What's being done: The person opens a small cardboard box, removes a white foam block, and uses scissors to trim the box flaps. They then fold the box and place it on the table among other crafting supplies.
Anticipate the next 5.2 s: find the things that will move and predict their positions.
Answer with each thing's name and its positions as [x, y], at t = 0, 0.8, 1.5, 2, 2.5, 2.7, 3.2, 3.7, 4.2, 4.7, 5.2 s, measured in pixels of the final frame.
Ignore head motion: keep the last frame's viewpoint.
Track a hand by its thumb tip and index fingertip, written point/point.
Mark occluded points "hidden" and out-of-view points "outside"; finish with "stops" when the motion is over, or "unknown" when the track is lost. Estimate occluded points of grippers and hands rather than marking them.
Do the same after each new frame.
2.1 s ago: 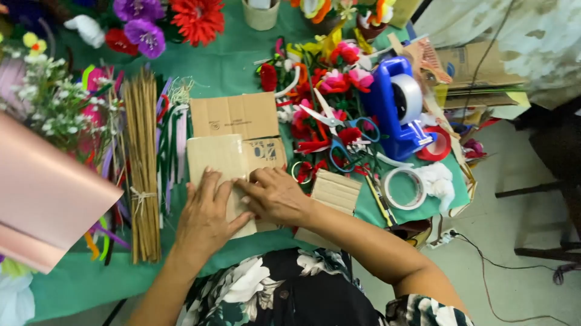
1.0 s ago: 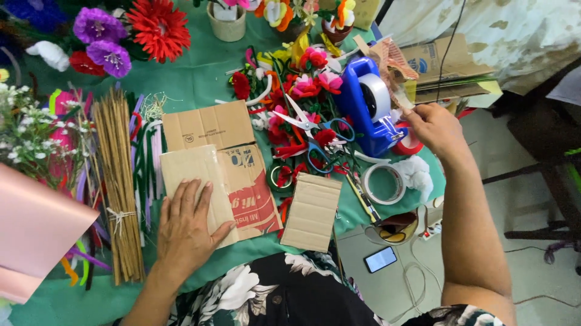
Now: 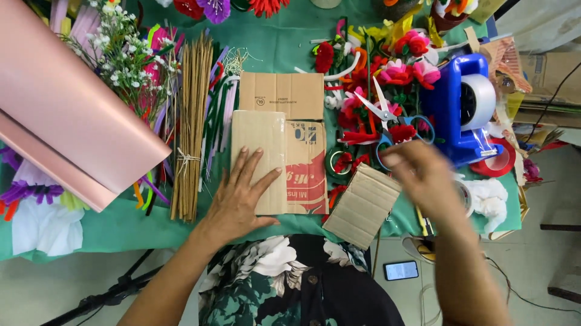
cardboard box wrapped around white foam block: [279, 154] [273, 146] [280, 125] stops
strip of clear tape: hidden hidden hidden hidden [475, 135] [478, 134] [476, 132] [499, 145] [497, 169] [481, 177] [483, 174]
left hand: [278, 223]/[281, 171] [270, 207]/[273, 163] [263, 180]/[281, 150] [279, 177]/[273, 139] [311, 157]/[310, 127] [376, 137]/[392, 107] [451, 127]/[517, 73] [449, 128]/[508, 72] [448, 130]/[503, 75] [458, 115]/[529, 75] [503, 179]/[482, 184]
right hand: [387, 163]/[382, 155] [311, 186]/[308, 175] [292, 177]/[289, 162] [510, 132]/[510, 128] [479, 135]/[474, 141] [485, 132]/[477, 137] [480, 129]/[481, 140] [507, 159]/[513, 177] [512, 193]/[508, 212] [488, 192]/[486, 207] [477, 190]/[469, 196]

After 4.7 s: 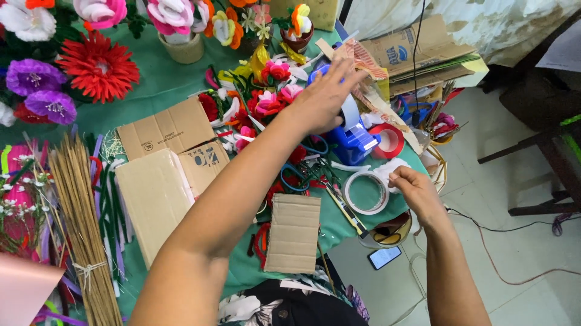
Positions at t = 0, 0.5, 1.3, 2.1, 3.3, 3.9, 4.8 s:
left hand: [333, 120]/[367, 70] [388, 163]/[380, 171] [384, 148]/[384, 156] [380, 147]/[382, 156] [372, 151]/[382, 156] [295, 247]/[290, 199] [210, 268]/[182, 220]
right hand: [390, 174]/[394, 188] [383, 174]/[380, 182] [382, 176]/[379, 186] [380, 179]/[375, 183] [378, 180]/[377, 185] [311, 213]/[319, 218] [205, 231]/[226, 230]

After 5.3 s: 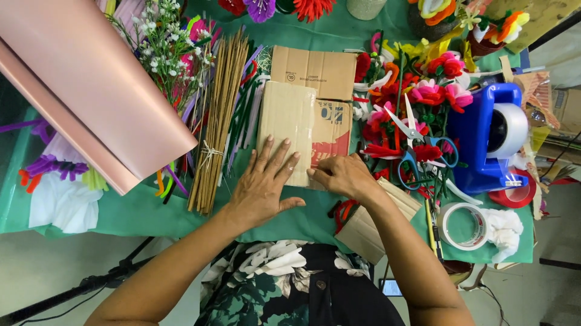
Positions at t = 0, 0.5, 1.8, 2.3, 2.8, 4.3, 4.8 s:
left hand: [307, 205]/[298, 154] [308, 170]/[277, 129] [293, 164]/[253, 115] [293, 165]/[254, 117] [291, 165]/[254, 119] [291, 163]/[256, 123] [294, 169]/[247, 118]
right hand: [314, 174]/[324, 185] [314, 172]/[325, 185] [310, 178]/[314, 175] [310, 177]/[311, 173] [316, 175]/[321, 170] [293, 197]/[318, 161] [333, 158]/[348, 134]

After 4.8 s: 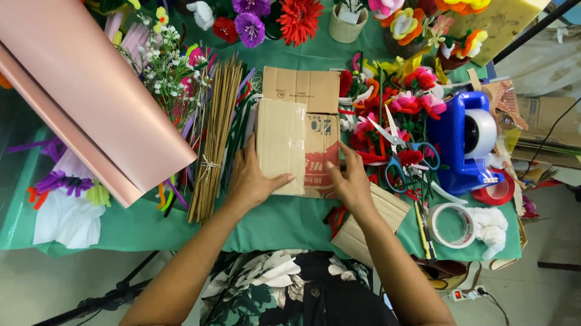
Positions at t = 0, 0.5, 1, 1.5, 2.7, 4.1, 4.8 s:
cardboard box wrapped around white foam block: [297, 143] [294, 147] [289, 150] [282, 149] [287, 153] [290, 161] [285, 170]
left hand: [290, 176]/[244, 132] [291, 184]/[247, 137] [301, 191]/[249, 135] [294, 195]/[243, 143] [302, 196]/[253, 141] [295, 201]/[253, 139] [285, 200]/[258, 147]
right hand: [326, 166]/[338, 144] [314, 154]/[309, 163] [311, 170]/[318, 146] [304, 179]/[320, 140] [295, 188]/[313, 138] [311, 126]/[331, 87] [311, 130]/[309, 117]

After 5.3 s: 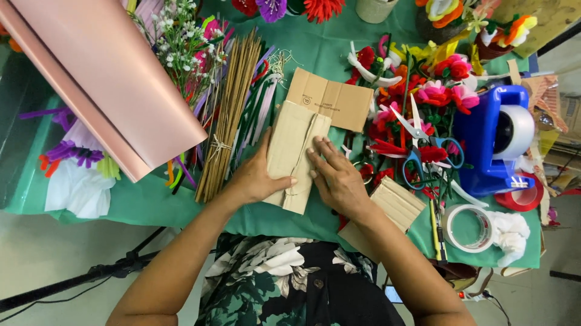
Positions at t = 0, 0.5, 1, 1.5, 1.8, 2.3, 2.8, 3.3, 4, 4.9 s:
cardboard box wrapped around white foam block: [297, 152] [292, 151] [288, 148] [292, 150] [291, 150] [292, 151] [291, 151] [293, 149] [293, 148] [285, 153]
white tape roll: [469, 228] [469, 228] [469, 228] [469, 228] [469, 228] [469, 228] [469, 228] [469, 228] [470, 226] [291, 126]
left hand: [295, 184]/[268, 130] [287, 178]/[262, 133] [337, 188]/[333, 147] [352, 167]/[331, 121] [356, 139]/[343, 109] [309, 196]/[298, 152] [303, 200]/[299, 157] [303, 199]/[302, 154] [303, 198]/[302, 154] [301, 197]/[286, 173]
right hand: [311, 171]/[305, 151] [296, 175]/[299, 148] [305, 175]/[304, 157] [305, 174]/[308, 166] [308, 176]/[312, 162] [305, 172]/[301, 152] [370, 153]/[365, 140] [524, 205]/[518, 198] [445, 237]/[455, 239] [294, 154]/[298, 154]

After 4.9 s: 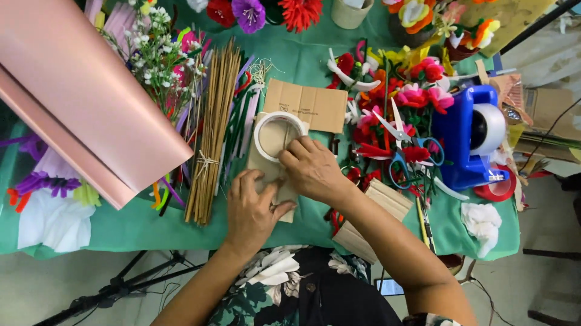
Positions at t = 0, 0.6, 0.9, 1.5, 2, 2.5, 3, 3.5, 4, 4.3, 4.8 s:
cardboard box wrapped around white foam block: [275, 163] [280, 163] [283, 161] [283, 162] [283, 164] [281, 160] [280, 160] [277, 157] [287, 144] [292, 143] [292, 142]
white tape roll: [280, 136] [278, 155] [279, 154] [282, 155] [286, 140] [429, 86] [431, 99] stops
left hand: [295, 206]/[278, 183] [292, 196]/[265, 162] [291, 205]/[266, 158] [290, 205]/[260, 160] [285, 202]/[264, 157] [285, 203]/[294, 179] [283, 203]/[292, 181] [295, 207]/[275, 168] [322, 201]/[289, 154] [314, 178]/[295, 151] [302, 144]/[300, 134]
right hand: [285, 164]/[289, 164] [284, 184]/[276, 166] [290, 183]/[283, 165] [339, 183]/[336, 166] [301, 164]/[300, 159] [421, 110]/[434, 104] [391, 126]/[393, 111] [304, 177]/[305, 151] [308, 164]/[316, 133] stops

